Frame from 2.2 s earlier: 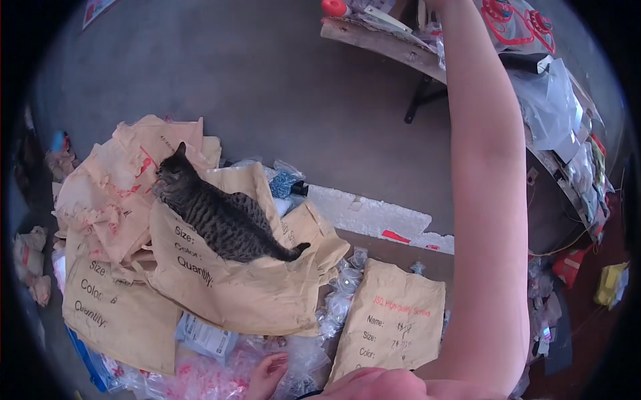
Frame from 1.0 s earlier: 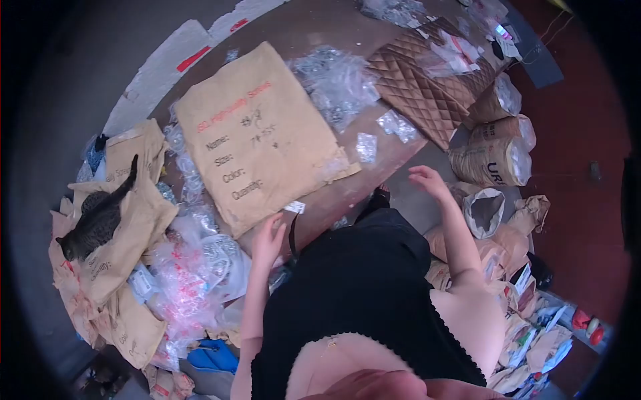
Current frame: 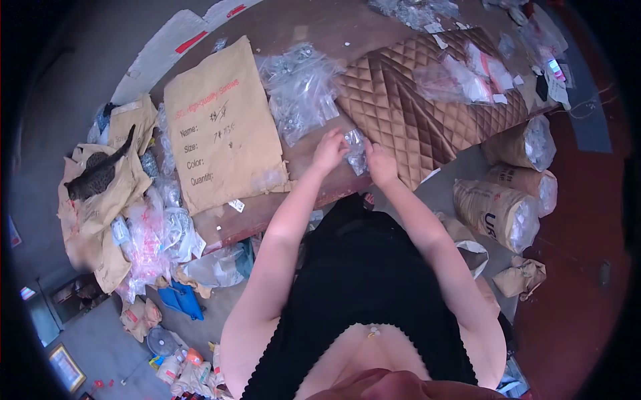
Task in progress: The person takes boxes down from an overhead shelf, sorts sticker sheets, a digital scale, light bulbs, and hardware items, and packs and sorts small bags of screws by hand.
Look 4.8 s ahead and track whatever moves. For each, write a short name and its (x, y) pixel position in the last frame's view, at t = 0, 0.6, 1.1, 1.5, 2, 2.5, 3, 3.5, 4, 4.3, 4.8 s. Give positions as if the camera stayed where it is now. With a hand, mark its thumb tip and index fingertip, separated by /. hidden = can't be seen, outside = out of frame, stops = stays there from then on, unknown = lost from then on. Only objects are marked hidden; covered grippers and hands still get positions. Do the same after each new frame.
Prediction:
small clear bag of screws: (350, 146) (334, 148) (486, 143) (508, 123) (528, 92) (482, 48) (486, 45) stops
small screw bag with white label: (358, 158) (356, 148) (483, 153) (502, 135) (521, 103) (517, 80) stops
clear zip bag with a few metal parts: hidden hidden (498, 139) (516, 119) (533, 89) (543, 69) (518, 46) (522, 37) (534, 49) (538, 53) (545, 57)
left hand: (346, 148)/(343, 142) (329, 140)/(329, 140) (491, 138)/(487, 133) (510, 125)/(503, 117) (527, 88)/(521, 89) (483, 52)/(477, 47) (522, 73)/(518, 71) (524, 57)/(520, 55) (540, 59)/(537, 56) (539, 60)/(537, 59) (549, 65)/(542, 58)
right hand: (372, 156)/(368, 139) (365, 152)/(366, 146) (498, 148)/(500, 131) (521, 126)/(519, 115) (543, 87)/(539, 85) (547, 68)/(543, 69) (521, 47)/(518, 46) (525, 34)/(522, 35) (537, 48)/(534, 46) (543, 54)/(540, 53) (547, 57)/(544, 57)

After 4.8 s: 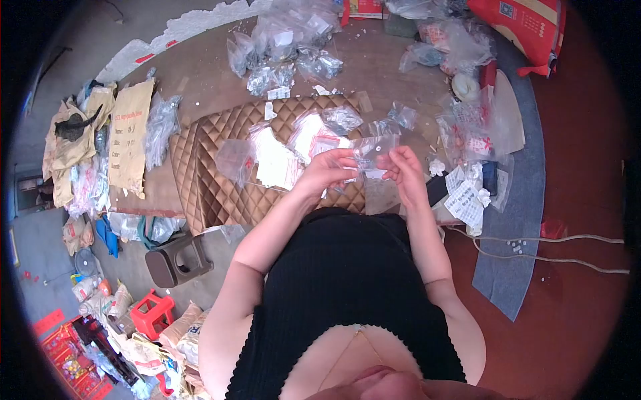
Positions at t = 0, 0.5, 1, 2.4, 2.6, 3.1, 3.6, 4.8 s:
clear zip bag with a few metal parts: (376, 154) (368, 159) (375, 167) (353, 162) (346, 160) (344, 158) (354, 160) (360, 165)
left hand: (357, 170)/(358, 155) (351, 172)/(350, 159) (363, 181)/(362, 172) (341, 169)/(343, 161) (333, 169)/(335, 161) (331, 168)/(334, 163) (338, 169)/(339, 171) (324, 167)/(336, 178)
right hand: (394, 153)/(391, 152) (369, 169)/(375, 156) (372, 179)/(379, 165) (447, 154)/(446, 146) (450, 158)/(450, 148) (429, 156)/(432, 146) (369, 167)/(366, 171) (371, 176)/(368, 162)

